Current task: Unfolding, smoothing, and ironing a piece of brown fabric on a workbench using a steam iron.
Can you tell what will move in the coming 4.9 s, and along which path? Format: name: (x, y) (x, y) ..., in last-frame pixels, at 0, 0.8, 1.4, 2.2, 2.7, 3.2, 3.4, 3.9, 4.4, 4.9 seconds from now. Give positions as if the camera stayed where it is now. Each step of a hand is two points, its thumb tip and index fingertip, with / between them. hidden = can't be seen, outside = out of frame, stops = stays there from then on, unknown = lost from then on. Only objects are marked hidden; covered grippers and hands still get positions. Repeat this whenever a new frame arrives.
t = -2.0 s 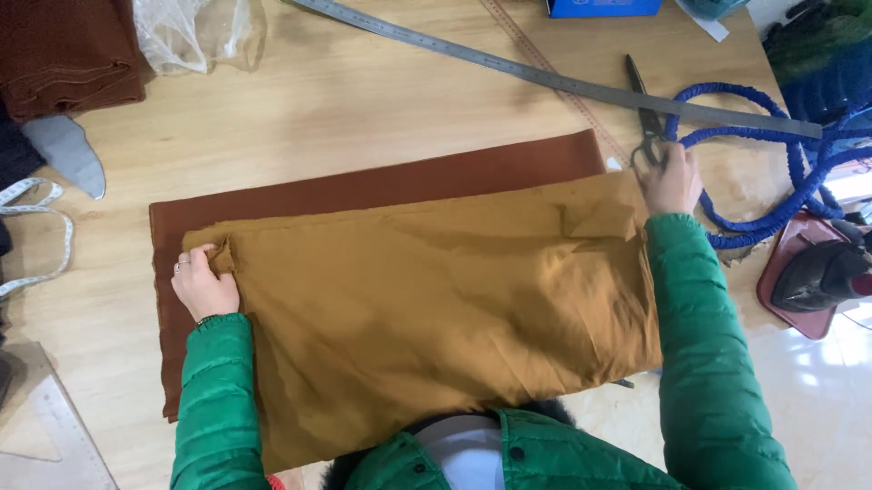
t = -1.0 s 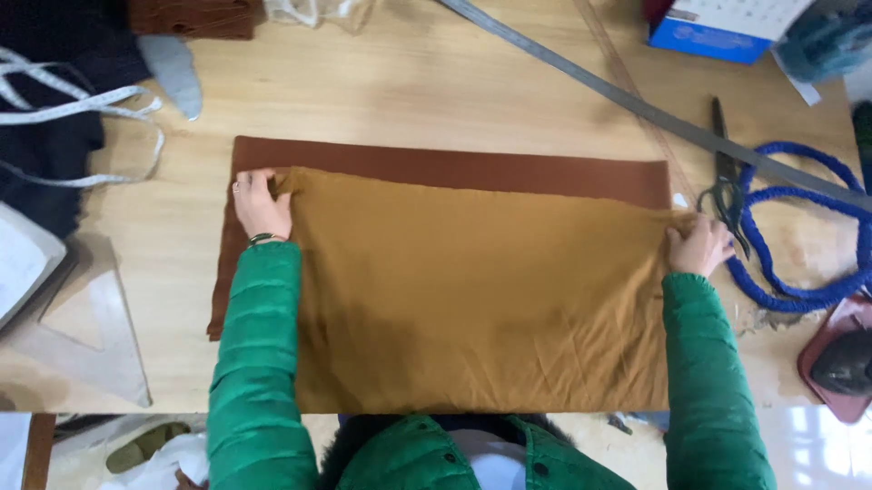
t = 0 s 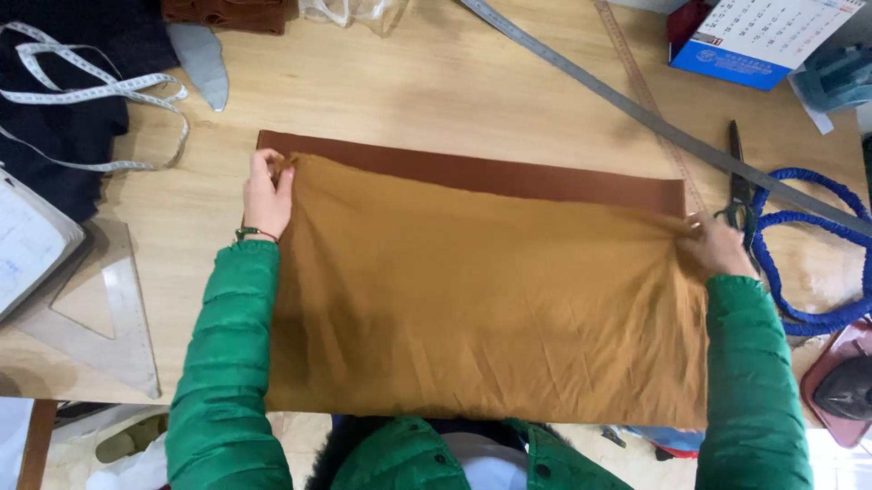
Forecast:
mustard-brown fabric: (488, 302) (480, 289) (488, 292) (449, 268) (515, 274) (463, 277) (468, 282) stops
steam iron with blue hose: (847, 391) (847, 391) (847, 391) (847, 391) (847, 378) (859, 380) (859, 376) (692, 304) (522, 260) (506, 201)
left hand: (287, 168)/(279, 159) (385, 230)/(366, 191) (323, 193)/(304, 162) (428, 253)/(411, 214) (527, 281)/(509, 242) (473, 266)/(444, 233) (476, 265)/(446, 233) (479, 268)/(453, 236) (417, 258)/(396, 224) (393, 251)/(371, 218)
right hand: (682, 237)/(684, 227) (652, 219)/(675, 180) (603, 244)/(623, 223) (820, 382)/outside outside outside outside (719, 320)/(732, 272) (505, 260)/(521, 232) (480, 184)/(508, 169)

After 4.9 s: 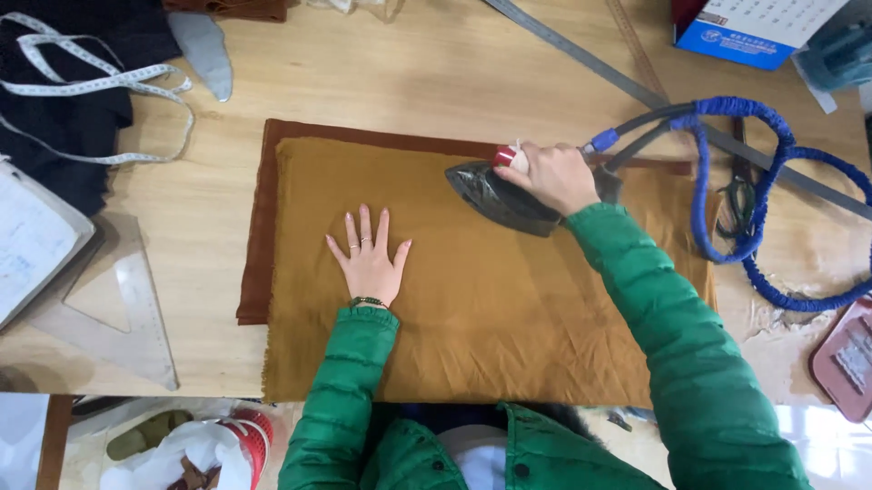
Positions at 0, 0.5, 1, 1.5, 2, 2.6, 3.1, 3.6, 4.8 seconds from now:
mustard-brown fabric: (490, 276) (491, 275) (491, 276) (491, 286) (493, 291) (487, 283) (476, 281) stops
steam iron with blue hose: (518, 191) (514, 178) (520, 264) (455, 205) (434, 165) (441, 270) (391, 208) (393, 189) (405, 264)
left hand: (409, 243)/(386, 210) (410, 244)/(387, 212) (410, 243)/(387, 211) (383, 254)/(348, 231) (359, 314)/(321, 298) (318, 330)/(289, 304) (294, 333)/(283, 311) (278, 327)/(275, 311) (279, 329)/(272, 309)
right hand: (498, 174)/(525, 157) (496, 155)/(523, 139) (508, 274)/(529, 246) (425, 201)/(449, 174) (392, 157)/(422, 133) (387, 293)/(411, 258) (318, 212)/(347, 174) (317, 174)/(357, 150) (334, 284)/(352, 244)

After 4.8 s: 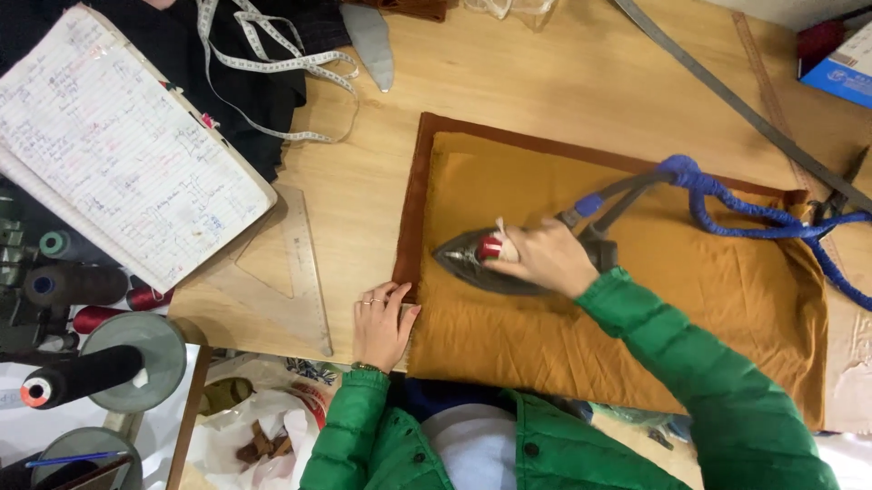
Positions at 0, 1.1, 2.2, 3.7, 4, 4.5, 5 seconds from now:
steam iron with blue hose: (507, 259) (503, 242) (551, 265) (572, 190) (574, 191) (582, 215) (645, 276)
left hand: (419, 307)/(410, 287) (470, 309)/(456, 280) (476, 307)/(460, 273) (465, 347)/(438, 314) (492, 335)/(471, 300) (516, 311)/(502, 278) (515, 309)/(499, 278)
right hand: (488, 269)/(504, 234) (483, 243)/(510, 221) (529, 273)/(556, 255) (552, 171)/(577, 151) (555, 173)/(578, 154) (565, 202)/(587, 188) (624, 281)/(649, 261)

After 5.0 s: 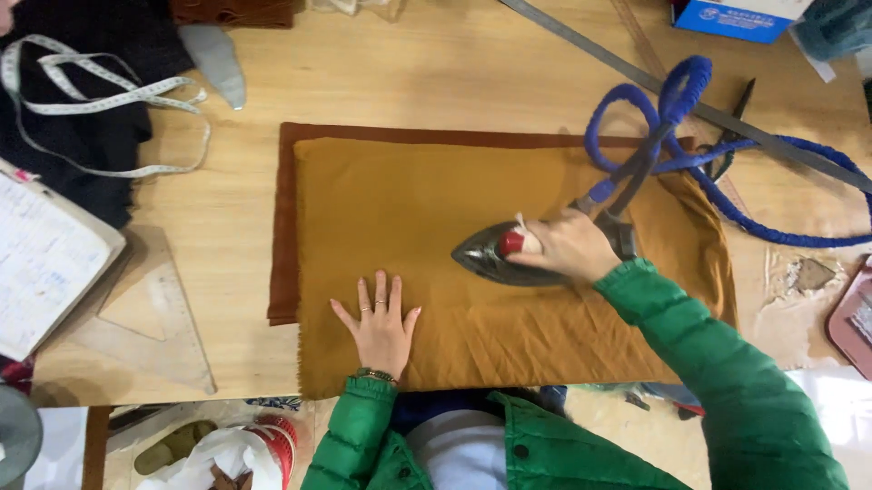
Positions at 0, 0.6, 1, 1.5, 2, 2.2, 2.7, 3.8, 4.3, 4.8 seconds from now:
mustard-brown fabric: (511, 265) (509, 263) (509, 263) (504, 266) (502, 267) (504, 265) (512, 262) (509, 268) (478, 273) (413, 273)
steam iron with blue hose: (527, 252) (527, 173) (538, 209) (602, 242) (607, 170) (607, 175) (591, 199) (575, 235) (702, 278) (736, 310)
left hand: (418, 307)/(396, 278) (450, 306)/(438, 276) (450, 301)/(436, 273) (456, 300)/(436, 273) (457, 312)/(435, 281) (451, 313)/(429, 284) (390, 296)/(357, 280) (321, 206)/(306, 207) (269, 206)/(258, 211) (394, 232)/(375, 199)
right hand: (507, 261)/(531, 236) (505, 158)/(526, 136) (519, 203)/(544, 185) (589, 245)/(603, 215) (594, 145)/(617, 140) (594, 149)/(617, 144) (577, 175)/(604, 172) (565, 226)/(589, 201) (715, 241)/(726, 246) (745, 276)/(762, 269)

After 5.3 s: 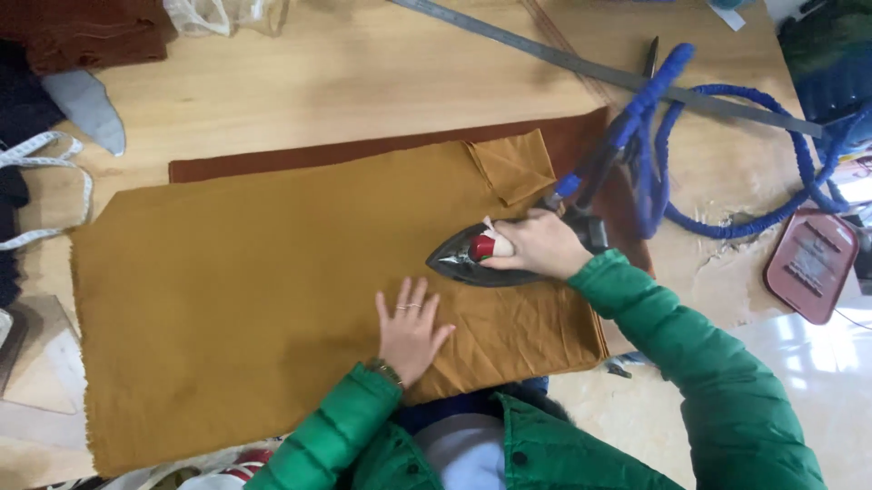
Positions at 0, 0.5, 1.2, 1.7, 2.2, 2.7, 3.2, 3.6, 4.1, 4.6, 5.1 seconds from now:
steam iron with blue hose: (499, 253) (506, 251) (509, 201) (494, 154) (495, 209) (482, 228) (466, 177) (469, 257) (501, 236) (488, 166) (427, 267)
left hand: (454, 327)/(437, 298) (485, 232)/(491, 208) (447, 261)/(440, 220) (478, 327)/(460, 294) (478, 342)/(468, 304) (481, 342)/(472, 309) (476, 348)/(469, 316) (477, 354)/(471, 321) (471, 351)/(463, 319) (470, 352)/(462, 320) (460, 357)/(454, 325)
right hand: (484, 267)/(501, 235) (490, 266)/(511, 239) (488, 204)/(507, 176) (472, 132)/(499, 127) (477, 212)/(501, 194) (463, 239)/(491, 218) (442, 174)/(468, 149) (450, 271)/(471, 243) (487, 251)/(505, 219) (465, 152)/(493, 135) (407, 282)/(430, 250)

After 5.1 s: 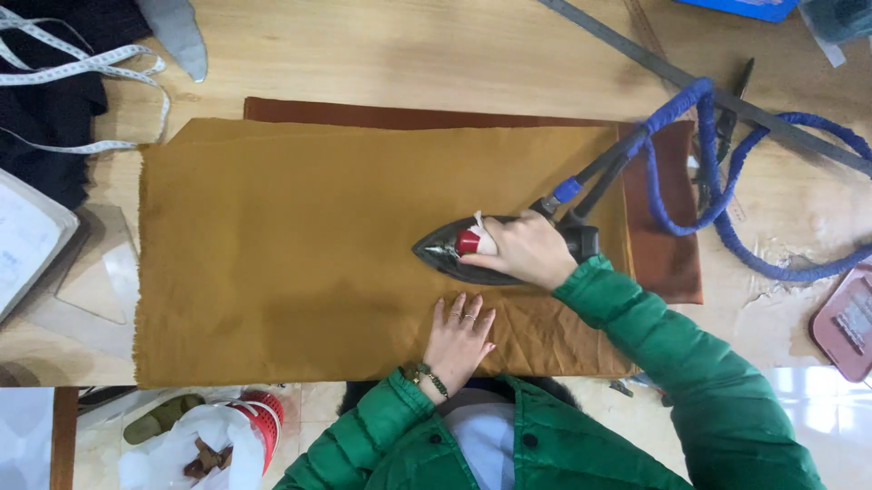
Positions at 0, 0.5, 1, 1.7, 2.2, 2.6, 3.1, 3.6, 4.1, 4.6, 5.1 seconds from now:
mustard-brown fabric: (388, 253) (388, 251) (395, 254) (379, 250) (386, 245) (383, 252) (429, 248) (389, 256) (385, 267) (403, 267) (457, 257)
steam iron with blue hose: (486, 250) (452, 193) (450, 237) (512, 183) (556, 214) (608, 272) outside (867, 338) (849, 349) stops
left hand: (492, 345)/(493, 313) (460, 334)/(455, 304) (442, 334)/(438, 306) (435, 333)/(431, 305) (472, 334)/(473, 304) (510, 325)/(504, 296) (518, 306)/(507, 277) (378, 227)/(372, 204) (291, 179)/(298, 139) (280, 173)/(285, 137) (272, 141)/(259, 130)
right hand: (464, 262)/(492, 235) (430, 183)/(466, 165) (434, 242)/(462, 217) (497, 176)/(533, 167) (532, 215)/(565, 193) (598, 271)/(605, 250) outside outside (604, 177)/(626, 166) (657, 193)/(655, 190) (716, 182)/(717, 174)

